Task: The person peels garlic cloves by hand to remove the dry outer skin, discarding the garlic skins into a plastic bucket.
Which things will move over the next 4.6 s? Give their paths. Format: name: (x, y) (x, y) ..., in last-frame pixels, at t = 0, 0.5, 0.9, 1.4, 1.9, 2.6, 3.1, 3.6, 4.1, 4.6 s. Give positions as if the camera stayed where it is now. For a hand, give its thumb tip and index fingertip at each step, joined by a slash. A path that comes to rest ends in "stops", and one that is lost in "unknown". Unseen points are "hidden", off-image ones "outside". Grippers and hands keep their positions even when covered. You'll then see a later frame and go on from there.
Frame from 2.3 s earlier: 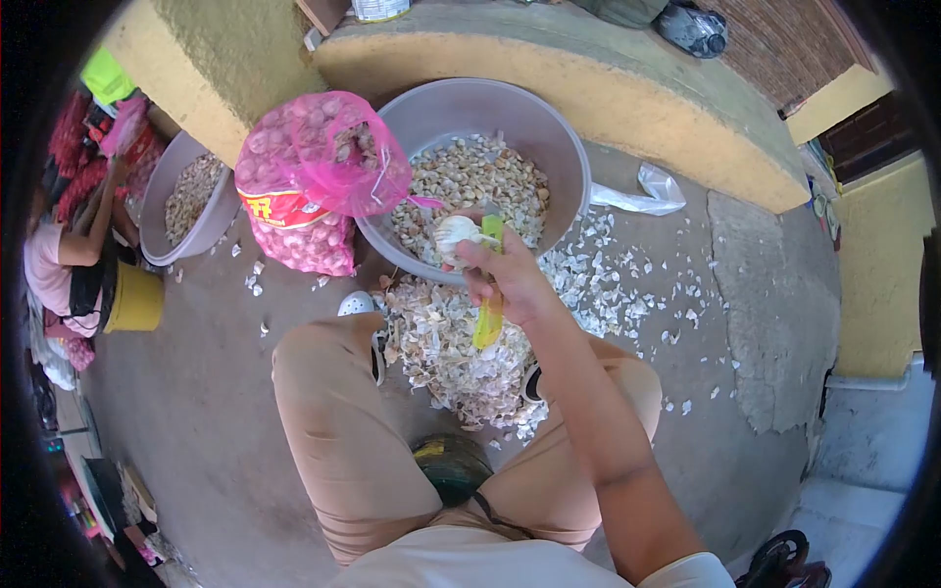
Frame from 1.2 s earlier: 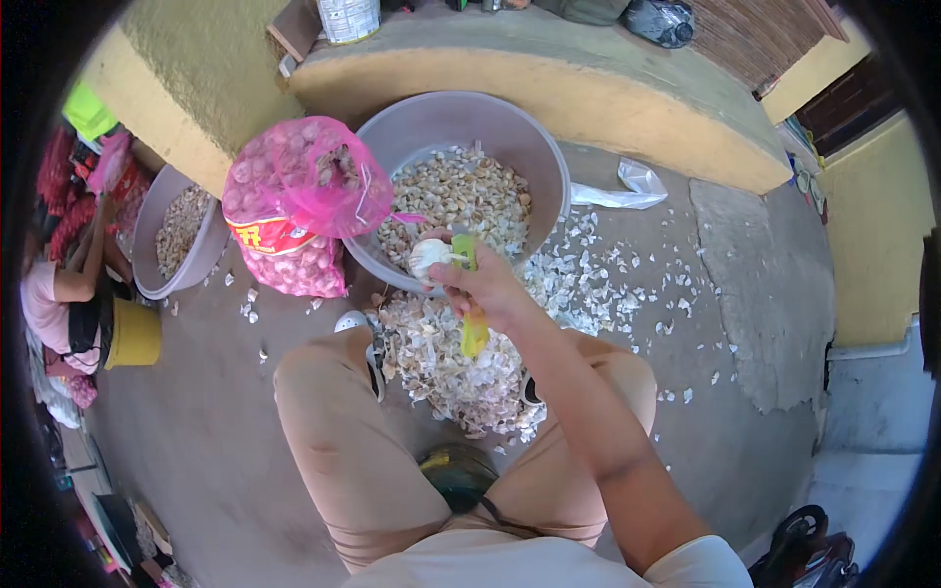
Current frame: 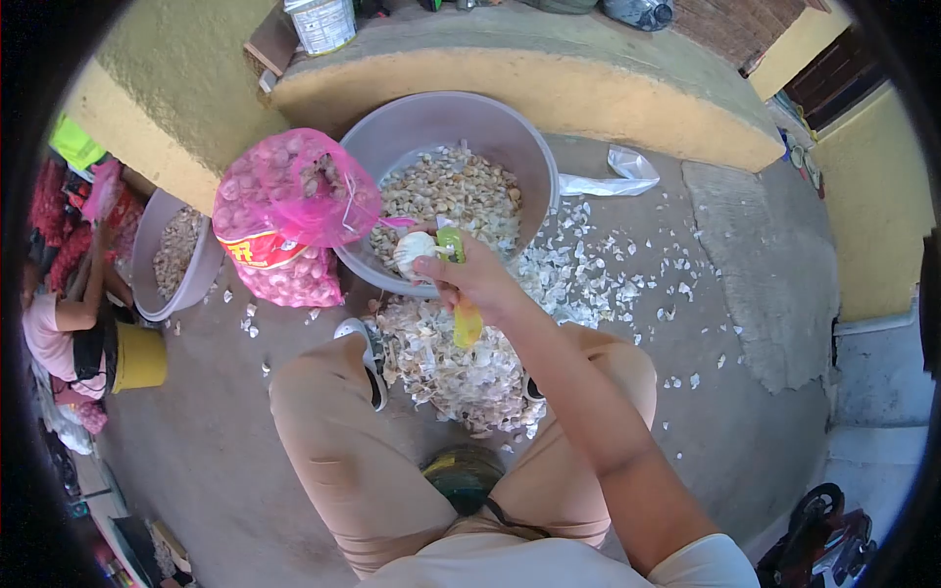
white garlic bulb: (416, 254) (407, 266) (424, 257) (396, 241) (391, 239) (397, 244) stops
yellow-green utility knife: (460, 288) (452, 292) (452, 267) (443, 257) (435, 275) (437, 282) (430, 303) (437, 308) (444, 306) (433, 304)
left hand: (331, 483)/(337, 492) (234, 340)/(247, 337) (412, 231)/(431, 237) (375, 214)/(398, 214) (375, 209)/(395, 214) (375, 223)/(400, 230) (373, 225)/(397, 234) (384, 227)/(400, 227) stops
right hand: (418, 266)/(417, 238) (405, 290)/(404, 246) (411, 274)/(427, 228) (432, 246)/(433, 237) (401, 256)/(414, 244) (397, 255)/(417, 260) (404, 245)/(406, 284) (419, 235)/(422, 283) (411, 243)/(422, 274) (414, 238)/(421, 286)

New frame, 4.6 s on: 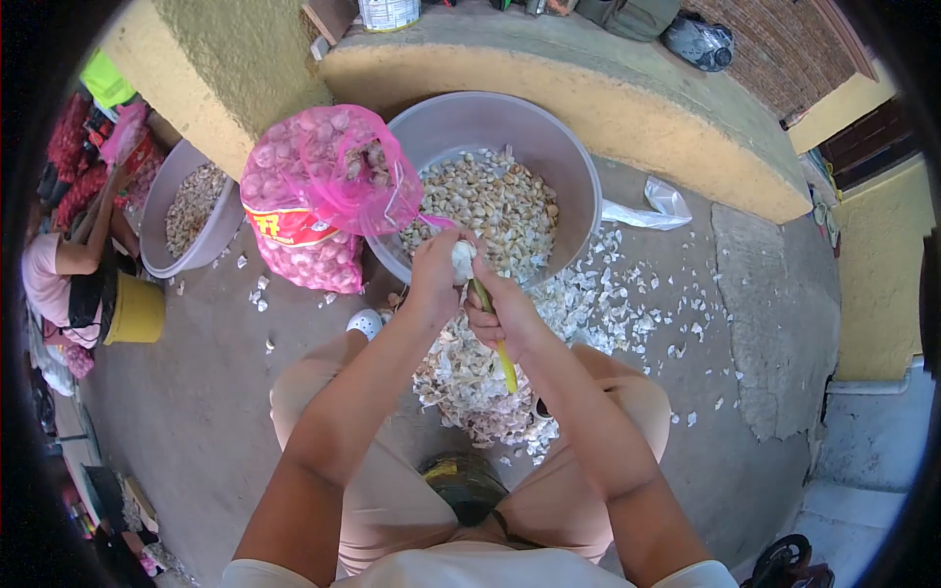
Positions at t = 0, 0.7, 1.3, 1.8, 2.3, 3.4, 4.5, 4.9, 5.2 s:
white garlic bulb: (463, 260) (478, 252) (479, 262) (469, 247) (478, 249) (462, 250) (469, 254) (451, 239) (457, 252)
yellow-green utility knife: (494, 326) (508, 321) (546, 304) (528, 299) (512, 286) (512, 291) (502, 295) (494, 316) (513, 291)
left hand: (454, 231)/(471, 241) (470, 226)/(482, 237) (463, 222)/(493, 257) (452, 223)/(482, 227) (457, 236)/(489, 234) (447, 217)/(476, 234) (460, 233)/(476, 239) (430, 210)/(463, 224) (440, 217)/(470, 239)
right hand: (484, 254)/(483, 305) (493, 248)/(492, 294) (552, 225)/(542, 273) (495, 287)/(505, 272) (481, 267)/(495, 276) (473, 279)/(491, 275) (466, 286)/(479, 294) (469, 326)/(488, 313) (479, 288)/(493, 277)

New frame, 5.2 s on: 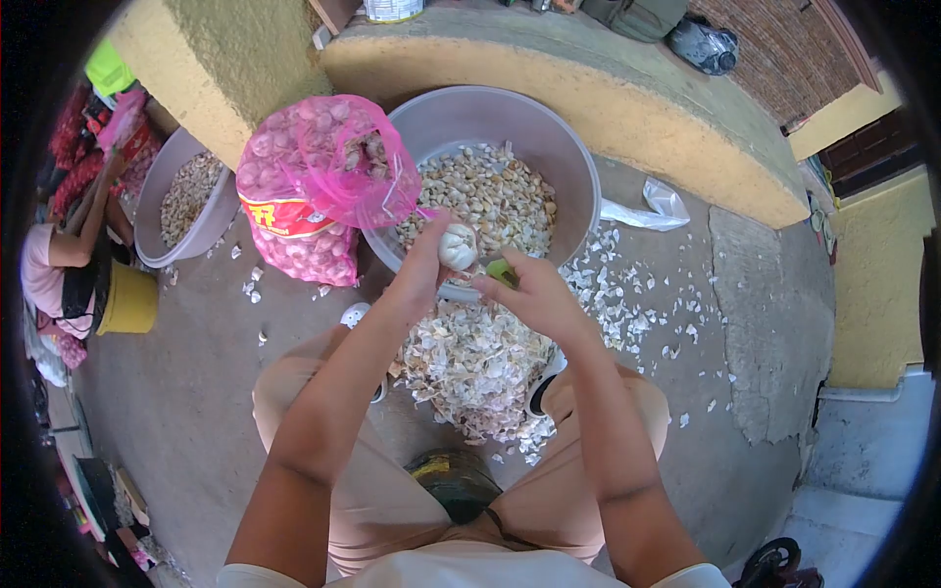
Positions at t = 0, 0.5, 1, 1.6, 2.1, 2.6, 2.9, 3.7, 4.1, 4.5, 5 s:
white garlic bulb: (457, 247) (469, 257) (465, 267) (458, 250) (464, 240) (462, 238) (463, 238) (473, 253) (471, 257) (468, 253) (464, 250)
left hand: (440, 211)/(470, 234) (456, 224)/(480, 246) (458, 232)/(476, 254) (444, 215)/(473, 234) (442, 224)/(466, 223) (447, 228)/(455, 216) (446, 228)/(456, 217) (474, 272)/(478, 228) (459, 245)/(471, 227) (460, 236)/(466, 229) (457, 240)/(455, 228)
right hand: (479, 285)/(492, 274) (476, 282)/(484, 267) (466, 293)/(483, 294) (465, 287)/(483, 270) (466, 269)/(482, 272) (466, 265)/(479, 252) (466, 268)/(472, 260) (485, 275)/(492, 272) (477, 273)/(488, 270) (466, 274)/(473, 273) (467, 264)/(480, 281)

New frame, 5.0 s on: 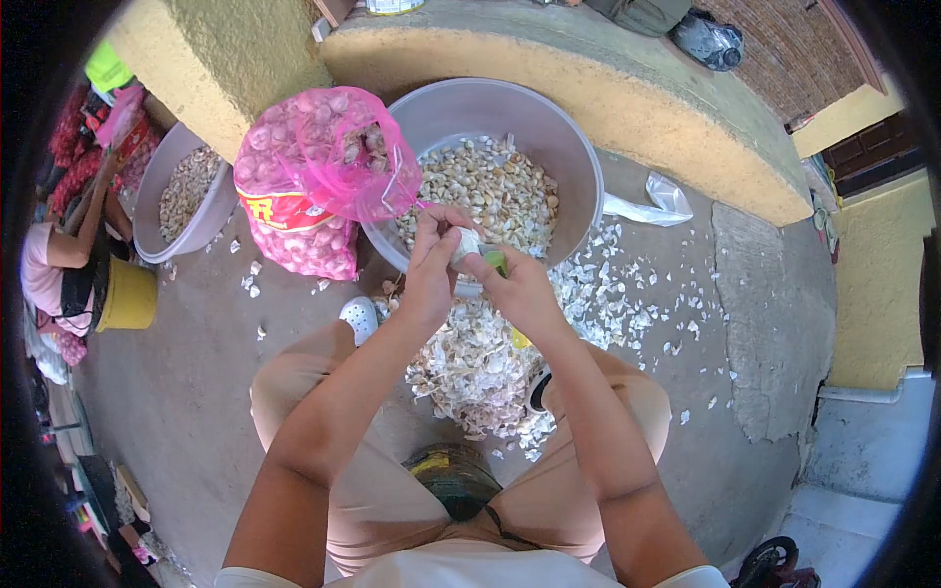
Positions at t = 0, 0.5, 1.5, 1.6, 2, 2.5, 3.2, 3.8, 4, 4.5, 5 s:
white garlic bulb: (465, 245) (465, 250) (456, 247) (458, 247) (460, 249) (455, 243) (457, 239) (470, 243) (469, 247) (445, 241) (467, 274)
left hand: (458, 235)/(455, 222) (448, 215)/(466, 214) (445, 215)/(460, 223) (448, 218)/(464, 225) (447, 217)/(461, 226) (437, 213)/(452, 223) (437, 216)/(452, 219) (452, 233)/(457, 223) (449, 235)/(454, 226) (432, 211)/(442, 214) (459, 219)/(488, 232)
right hand: (467, 259)/(481, 277) (475, 260)/(478, 282) (472, 278)/(485, 268) (469, 275)/(483, 262) (463, 273)/(483, 260) (454, 299)/(483, 297) (455, 273)/(484, 256) (471, 260)/(492, 268) (464, 268)/(490, 276) (454, 304)/(471, 282) (471, 272)/(476, 247)

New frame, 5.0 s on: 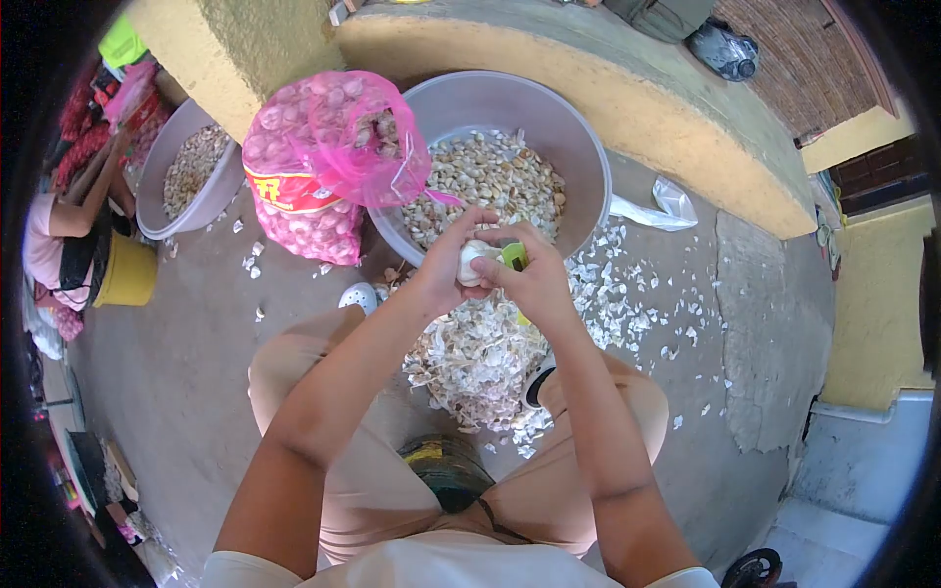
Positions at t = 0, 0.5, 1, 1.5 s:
white garlic bulb: (476, 263) (477, 264) (483, 262) (469, 237)
yellow-green utility knife: (519, 281) (521, 276) (547, 267) (517, 294)
left hand: (471, 207)/(499, 223) (472, 210)/(498, 224) (500, 226)/(501, 236) (469, 206)/(470, 209)
right hand: (481, 261)/(487, 236) (489, 249)/(494, 247) (529, 224)/(527, 231) (483, 251)/(487, 244)

